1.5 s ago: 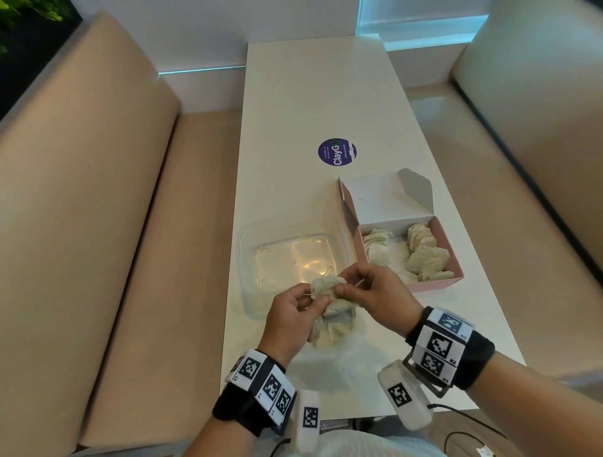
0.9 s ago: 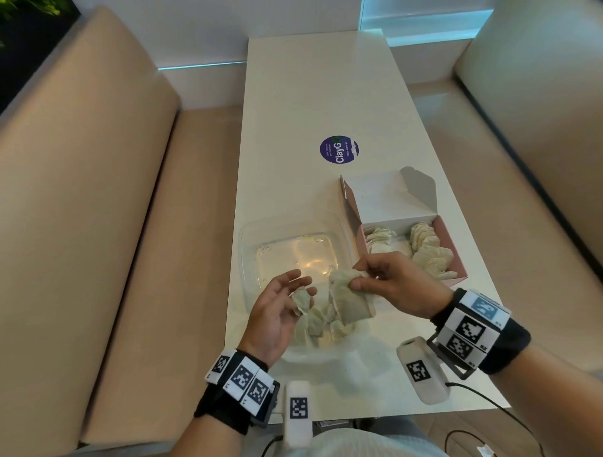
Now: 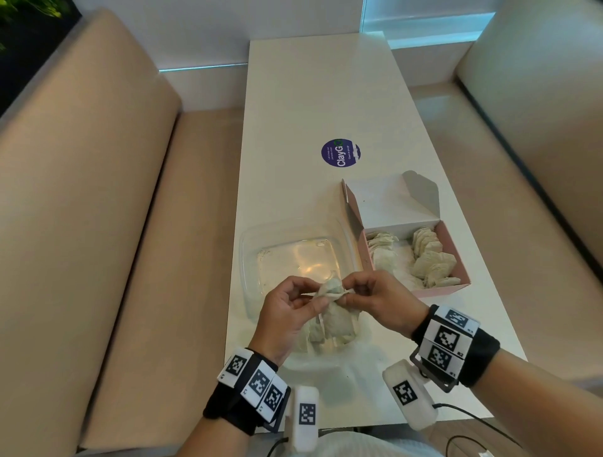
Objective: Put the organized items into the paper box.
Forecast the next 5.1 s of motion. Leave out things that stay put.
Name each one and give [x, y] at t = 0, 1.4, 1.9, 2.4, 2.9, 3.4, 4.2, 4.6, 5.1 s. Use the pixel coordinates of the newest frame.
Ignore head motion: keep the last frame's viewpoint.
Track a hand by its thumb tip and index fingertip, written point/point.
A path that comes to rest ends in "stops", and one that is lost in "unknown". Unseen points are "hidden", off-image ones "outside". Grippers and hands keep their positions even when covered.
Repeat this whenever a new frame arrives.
small stack of white tea bags: [335, 309] [344, 317] [367, 287] [394, 277] [389, 270] [390, 281] stops
clear plastic bag: [327, 349] [327, 349] [327, 349] [327, 331] [326, 327] [327, 330] [327, 334] [314, 345] [312, 344]
left hand: [324, 299]/[319, 287] [343, 318]/[344, 302] [309, 311]/[305, 306] [292, 336]/[304, 322] [297, 335]/[300, 309] [299, 338]/[302, 309] [301, 343]/[300, 306] [299, 349]/[301, 305] [294, 346]/[293, 298]
right hand: [336, 301]/[333, 298] [343, 304]/[336, 273] [371, 282]/[368, 277] [391, 275]/[387, 267] [391, 259]/[393, 260] [391, 283]/[394, 281] [372, 277]/[369, 265] [339, 343]/[321, 311] [313, 355]/[302, 348]

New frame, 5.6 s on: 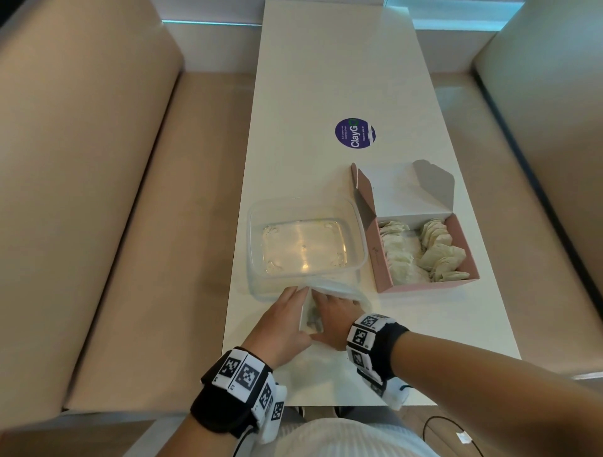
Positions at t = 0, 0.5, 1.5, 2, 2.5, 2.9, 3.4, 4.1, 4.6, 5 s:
bunch of white tea bags: [314, 318] [315, 314] [319, 306] [311, 315] [350, 271] [376, 257] [346, 246] [338, 277] [337, 269] [330, 267]
clear plastic bag: [325, 316] [321, 322] [322, 316] [319, 312] [329, 304] [362, 342] stops
left hand: [308, 327]/[313, 279] [298, 328]/[301, 277] [297, 325]/[307, 277] [298, 323]/[305, 275] [295, 325]/[302, 277] [314, 299]/[313, 301] [321, 237]/[347, 245] [328, 241]/[355, 243] [337, 246]/[340, 245] [321, 255]/[323, 245]
right hand: [308, 335]/[315, 292] [328, 318]/[325, 311] [319, 313]/[314, 296] [319, 322]/[315, 312] [335, 285]/[336, 280] [366, 258]/[357, 255] [340, 255]/[338, 244] [327, 309]/[322, 247] [339, 280]/[346, 270] [356, 261]/[355, 265]

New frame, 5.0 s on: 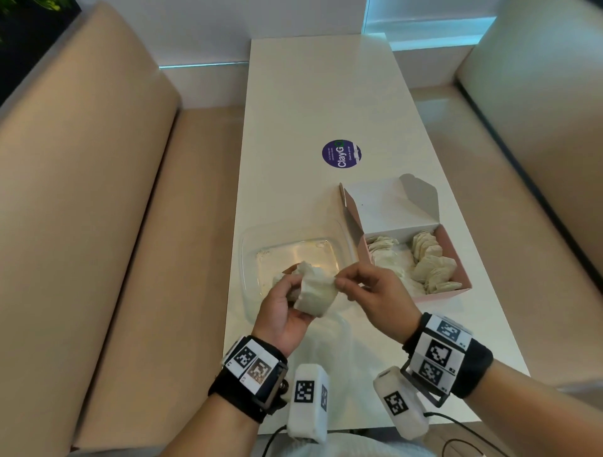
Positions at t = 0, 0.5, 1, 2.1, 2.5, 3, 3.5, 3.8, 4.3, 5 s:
bunch of white tea bags: [311, 289] [287, 301] [304, 288] [317, 299] [288, 291] [309, 299] [310, 291] [317, 285] [323, 284] [338, 294]
left hand: [305, 277]/[306, 267] [304, 285]/[288, 284] [298, 269]/[307, 272] [306, 277]/[320, 275] [282, 276]/[289, 277] [298, 271]/[302, 274] [302, 264]/[300, 262] [313, 272]/[306, 273] [305, 265]/[308, 264] [327, 286]/[334, 287]
right hand: [338, 281]/[336, 285] [348, 273]/[351, 278] [334, 335]/[333, 338] [330, 289]/[330, 289] [345, 295]/[345, 294] [329, 299]/[332, 302] [328, 291]/[329, 293] [332, 273]/[329, 275] [338, 268]/[335, 275] [343, 274]/[342, 279]

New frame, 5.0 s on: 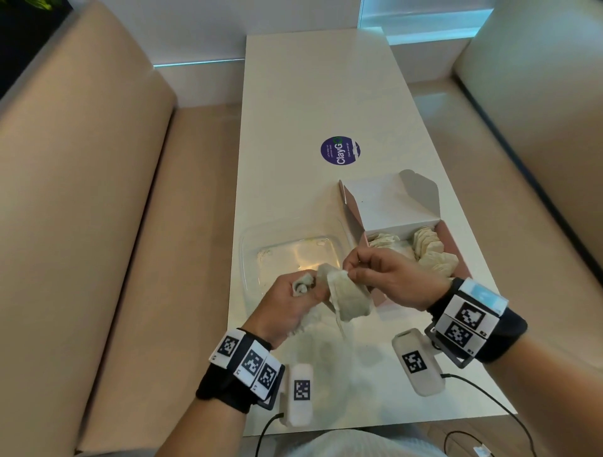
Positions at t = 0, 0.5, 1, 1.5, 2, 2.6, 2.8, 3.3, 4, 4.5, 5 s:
bunch of white tea bags: [341, 293] [328, 297] [331, 288] [351, 276] [334, 294] [351, 292] [351, 293] [346, 284] [354, 295] [417, 267] [391, 283]
white tea bag: hidden hidden hidden hidden hidden [298, 280] [303, 282] [303, 281] [323, 296] stops
left hand: [329, 285]/[337, 286] [318, 282]/[324, 285] [338, 297]/[337, 285] [299, 279]/[307, 271] [317, 288]/[306, 263] [319, 270]/[328, 266] [329, 277]/[334, 281] [328, 267]/[333, 277] [357, 308]/[350, 292] [344, 305]/[343, 294] [343, 302]/[342, 294]
right hand: [346, 272]/[344, 278] [339, 280]/[334, 283] [338, 273]/[336, 257] [357, 265]/[358, 266] [333, 286]/[329, 281] [356, 285]/[351, 283] [353, 286]/[348, 282] [344, 273]/[345, 274] [358, 300]/[358, 294] [432, 262]/[425, 252] [400, 284]/[391, 286]

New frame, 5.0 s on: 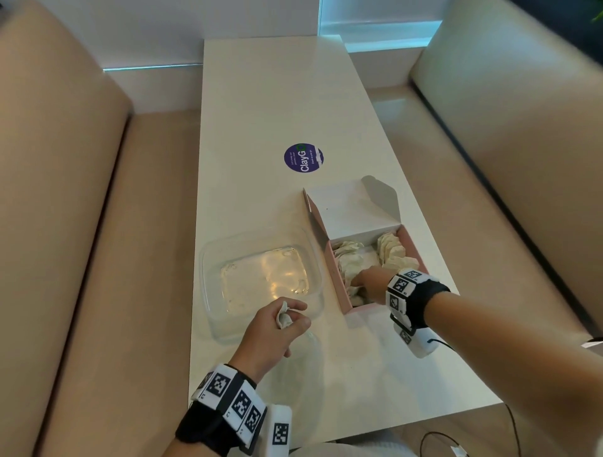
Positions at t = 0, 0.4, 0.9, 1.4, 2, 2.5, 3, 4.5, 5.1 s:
white tea bag: hidden hidden hidden hidden [284, 297] [303, 284] [305, 278] [358, 299] [357, 303]
white tea bag: [284, 316] [281, 311] [282, 311] [282, 311] [266, 296] [262, 296] [262, 294] [292, 305] [306, 298]
left hand: [307, 316]/[306, 308] [303, 313]/[304, 304] [306, 313]/[306, 304] [304, 313]/[305, 304] [267, 277]/[286, 268] [286, 295]/[290, 280] [287, 287]/[287, 282] [310, 303]/[311, 297] [291, 301]/[297, 287]
right hand: [366, 291]/[357, 293] [368, 299]/[359, 290] [358, 305]/[351, 289] [365, 276]/[363, 272] [278, 307]/[286, 290] [302, 294]/[312, 287] [322, 286]/[317, 276] [374, 295]/[368, 301] [365, 315]/[351, 304]

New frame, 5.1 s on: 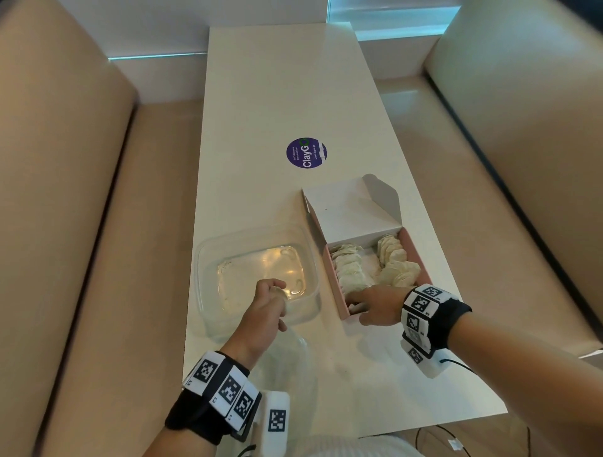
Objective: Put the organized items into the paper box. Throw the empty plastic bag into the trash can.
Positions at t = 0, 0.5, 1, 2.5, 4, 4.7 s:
white tea bag: [297, 303] [308, 297] [350, 304] [361, 308] stops
left hand: [282, 306]/[289, 290] [307, 300]/[307, 298] [359, 294]/[359, 290] [335, 307]/[338, 307] [330, 309]/[331, 309] [242, 338]/[232, 303]
right hand: [361, 319]/[348, 307] [365, 314]/[351, 299] [377, 274]/[379, 273] [392, 300]/[384, 285] [390, 297]/[378, 290] [358, 309]/[355, 278]

